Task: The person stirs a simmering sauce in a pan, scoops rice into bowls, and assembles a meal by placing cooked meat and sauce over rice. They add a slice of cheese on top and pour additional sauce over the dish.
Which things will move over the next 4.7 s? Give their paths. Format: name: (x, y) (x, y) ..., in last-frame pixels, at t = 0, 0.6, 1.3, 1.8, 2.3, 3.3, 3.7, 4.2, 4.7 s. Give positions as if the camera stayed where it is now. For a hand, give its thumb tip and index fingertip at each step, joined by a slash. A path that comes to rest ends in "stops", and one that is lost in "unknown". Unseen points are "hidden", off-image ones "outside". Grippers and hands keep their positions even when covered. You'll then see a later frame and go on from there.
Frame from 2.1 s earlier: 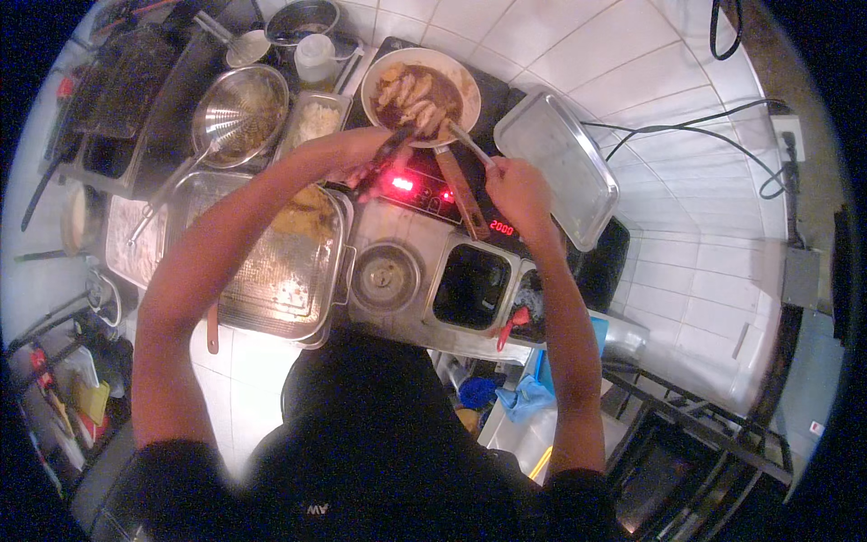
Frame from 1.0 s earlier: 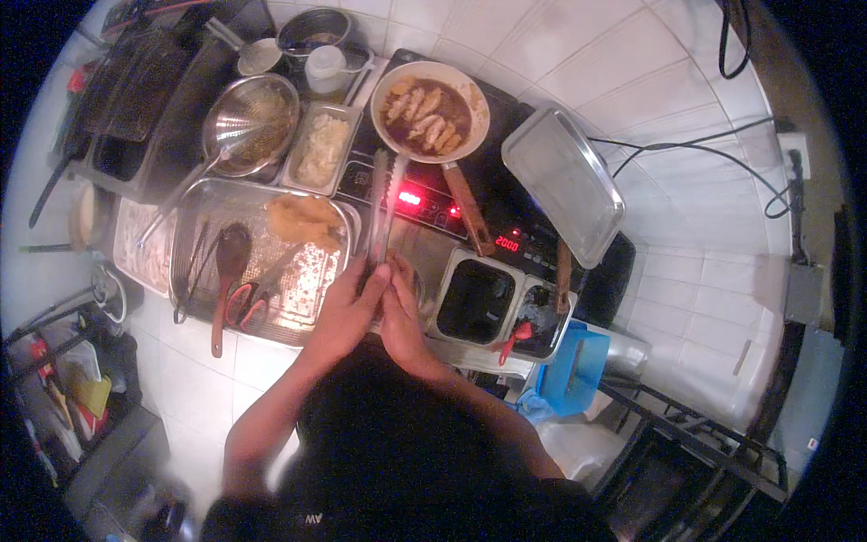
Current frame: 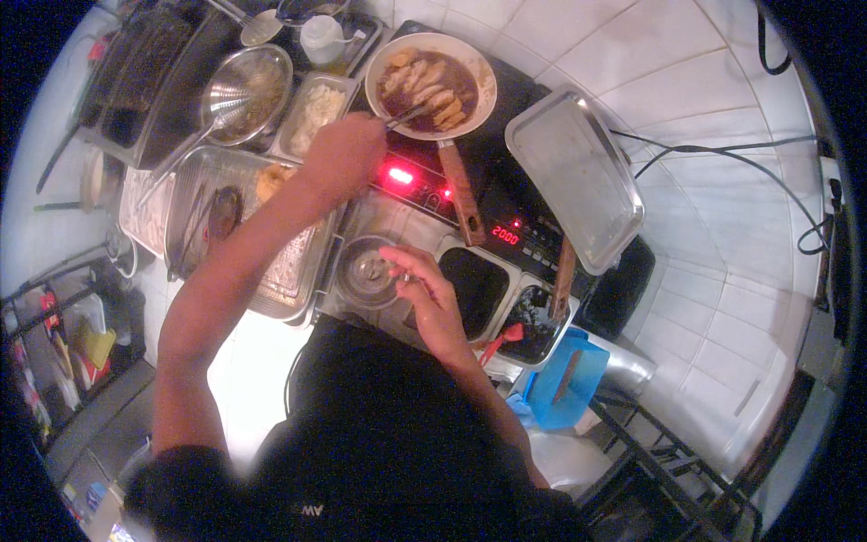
metal tongs: (397, 122) (392, 99) (411, 102) (401, 103) (394, 94) (391, 102) (398, 98) (391, 77) (404, 80)
left hand: (377, 150)/(370, 144) (374, 110)/(365, 103) (386, 139)/(385, 127) (368, 135)/(366, 123) (376, 102)/(365, 99) (368, 131)/(366, 122) (369, 124)/(370, 119) (370, 90)/(363, 85) (387, 87)/(383, 84)
right hand: (400, 288)/(382, 253) (393, 291)/(374, 262) (389, 293)/(370, 271) (387, 296)/(370, 273) (385, 297)/(368, 279) stops

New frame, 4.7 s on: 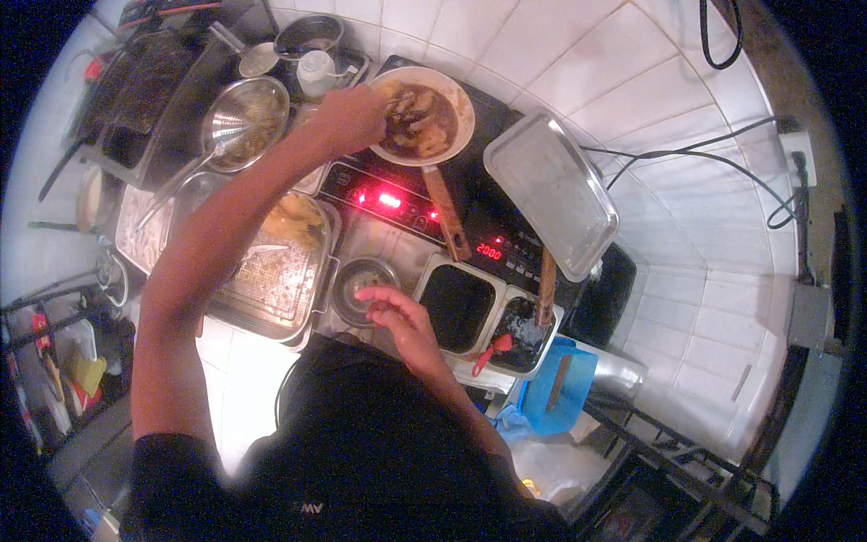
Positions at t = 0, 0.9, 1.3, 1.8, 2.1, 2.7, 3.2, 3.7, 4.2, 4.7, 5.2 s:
metal tongs: (389, 112) (382, 112) (375, 104) (361, 100) (362, 113) (378, 92) (375, 82) (376, 80) (379, 81) (389, 109) (241, 276)
left hand: (374, 119)/(370, 116) (370, 118)/(361, 113) (371, 107)/(354, 102) (349, 102)/(337, 93) (342, 122)/(337, 113) (359, 104)/(355, 96) (353, 88)/(353, 79) (351, 88)/(351, 78) (356, 85)/(355, 78) (368, 114)/(363, 111) (230, 315)/(236, 293)
right hand: (375, 312)/(359, 295) (375, 314)/(358, 294) (372, 314)/(356, 296) (376, 311)/(360, 294) (373, 311)/(357, 293) (377, 312)/(361, 294) (376, 311)/(360, 292) (380, 313)/(363, 294) (377, 313)/(361, 295) (377, 318)/(360, 297) (376, 389)/(366, 377)

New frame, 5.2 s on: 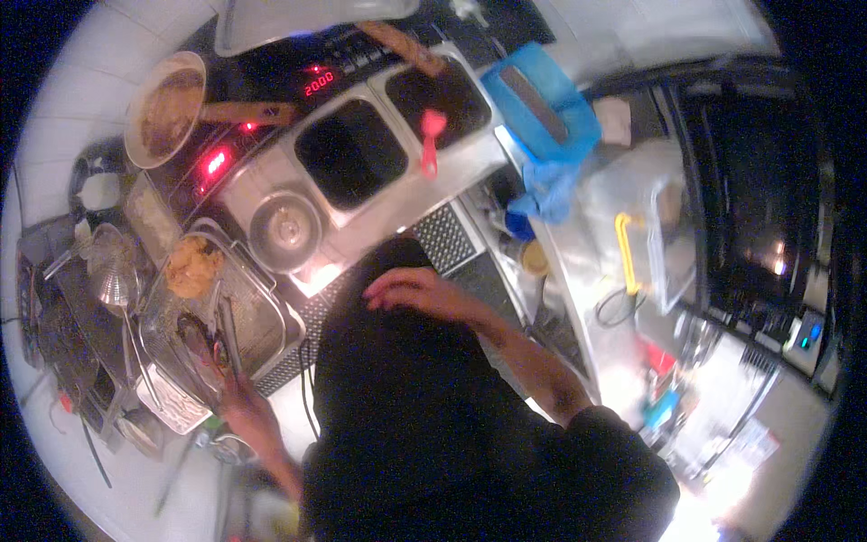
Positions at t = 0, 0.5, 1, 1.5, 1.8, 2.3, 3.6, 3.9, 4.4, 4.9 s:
metal tongs: (230, 339) (244, 329) (244, 329) (244, 329) (244, 329) (244, 329) (244, 329) (234, 324) (295, 271) (300, 276)
white egg: hidden hidden hidden hidden hidden hidden (394, 200) (321, 226) (303, 232) (307, 240)
left hand: (237, 374)/(223, 356) (369, 369)/(365, 352) (395, 325)/(391, 309) (394, 322)/(387, 307) (388, 317)/(382, 306) (371, 274)/(366, 269) (348, 313)/(337, 291) (234, 355)/(215, 344) (317, 331)/(277, 295) (316, 330)/(279, 294)
right hand: (383, 294)/(366, 294) (410, 180)/(426, 164) (347, 237)/(339, 224) (302, 180)/(297, 169) (334, 173)/(331, 161) (429, 211)/(435, 198) (395, 204)/(373, 179) (326, 241)/(308, 214) (308, 250)/(297, 225) (312, 256)/(301, 229)

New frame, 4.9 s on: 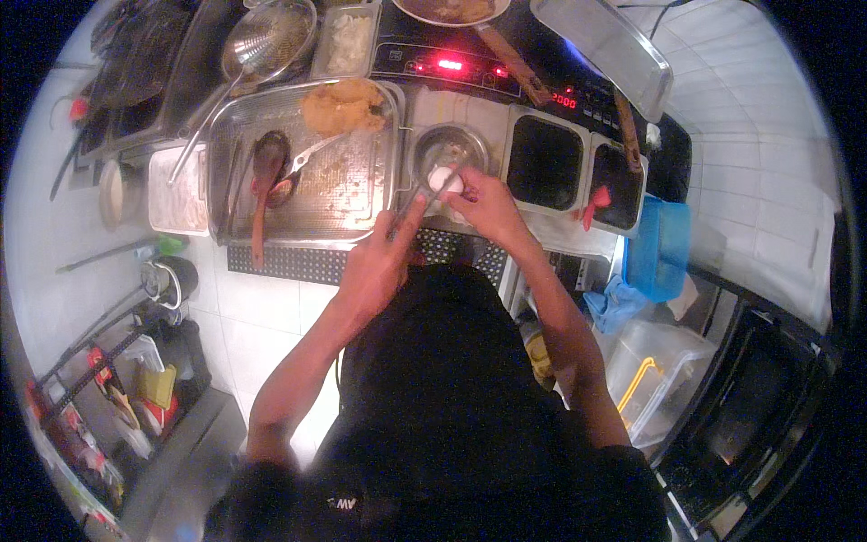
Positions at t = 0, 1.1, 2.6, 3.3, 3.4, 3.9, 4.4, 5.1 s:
metal tongs: (425, 198) (398, 183) (320, 175) (320, 175) (320, 175) (320, 175) (320, 175) (306, 128)
small steel bowl: (451, 160) (451, 160) (451, 160) (451, 160) (451, 160) (451, 160) (452, 155) (469, 130)
white egg: (446, 180) (445, 175) (451, 154) (676, 137) (664, 136) hidden hidden hidden
left hand: (400, 247)/(416, 193) (385, 241)/(397, 191) (436, 162)/(443, 136) (666, 145)/(676, 126) (638, 168)/(650, 153) (303, 201)/(291, 182) (282, 195)/(281, 176) (263, 164)/(269, 146)
right hand: (446, 194)/(450, 168) (443, 192)/(447, 166) (461, 170)/(458, 140) (686, 153)/(706, 142) (680, 147)/(692, 142) (437, 207)/(443, 207) (453, 176)/(474, 167) (457, 138)/(483, 120)

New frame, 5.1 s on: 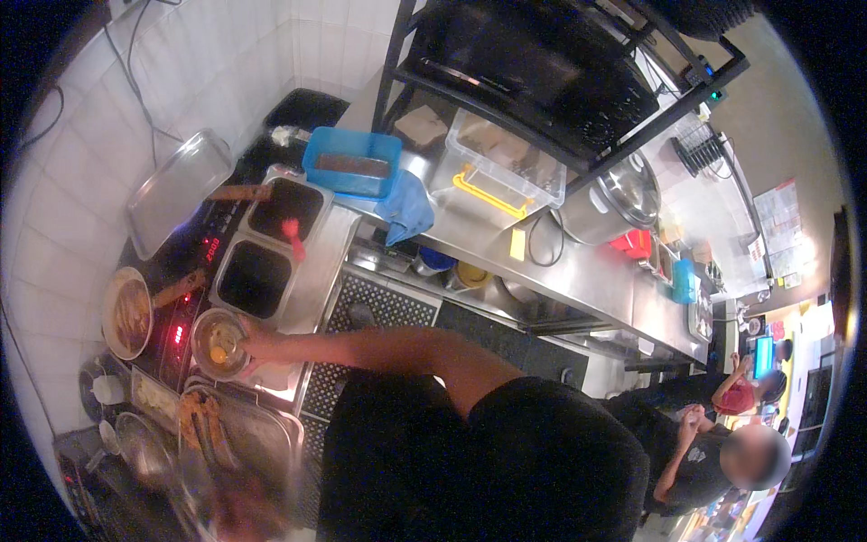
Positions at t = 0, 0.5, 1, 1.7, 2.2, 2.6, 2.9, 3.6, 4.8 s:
metal tongs: (210, 454) (217, 429) (212, 391) (215, 375) (207, 372) (208, 372) (211, 371) (211, 386) (220, 387)
small steel bowl: (221, 343) (209, 352) (207, 344) (200, 322) (196, 319) (203, 320) (202, 328) (204, 341) (205, 351)
left hand: (223, 491)/(216, 483) (213, 468)/(196, 451) (209, 413)/(199, 398) (205, 384)/(200, 376) (199, 384)/(189, 369) (207, 390)/(195, 374) (210, 387)/(204, 380) (213, 403)/(209, 392) (214, 400)/(211, 396)
right hand: (233, 346)/(226, 318) (238, 339)/(223, 318) (232, 330)/(216, 317) (223, 310)/(209, 305) (219, 307)/(205, 301) (226, 310)/(212, 302) (224, 314)/(210, 307) (224, 324)/(212, 323) (225, 333)/(216, 335)

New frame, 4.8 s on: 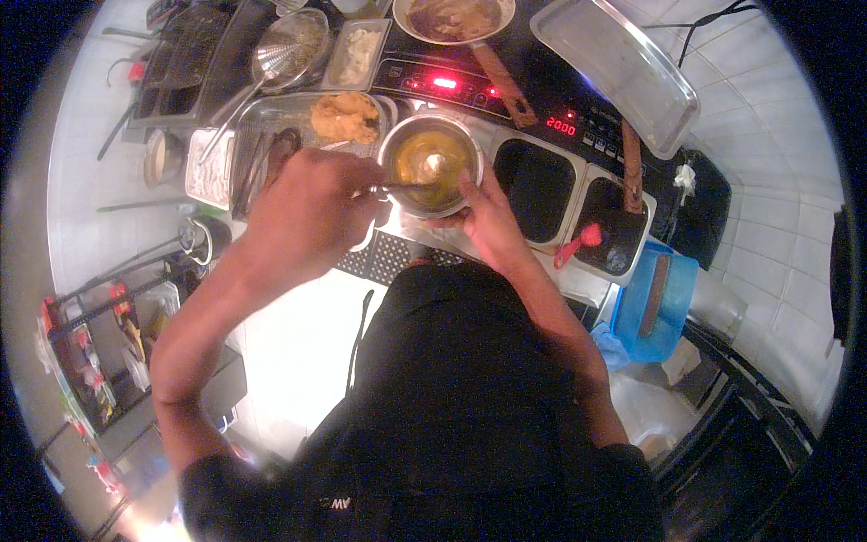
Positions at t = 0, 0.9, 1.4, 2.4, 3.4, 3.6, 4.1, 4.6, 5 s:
metal tongs: (386, 188) (379, 171) (373, 189) (363, 199) (325, 178) stops
small steel bowl: (431, 165) (425, 162) (420, 168) (437, 152) (444, 96) (451, 42) (464, 1) outside outside
left hand: (363, 200)/(370, 188) (362, 203)/(367, 180) (347, 205)/(358, 178) (330, 224)/(332, 199) (396, 100)/(404, 97) (404, 39)/(413, 39) outside outside outside
right hand: (461, 170)/(457, 146) (452, 167)/(449, 143) (447, 171)/(445, 148) (471, 155)/(462, 134) (476, 115)/(479, 99) (515, 111)/(511, 102) (565, 251)/(544, 226) (569, 258)/(543, 234) (560, 266)/(541, 244)

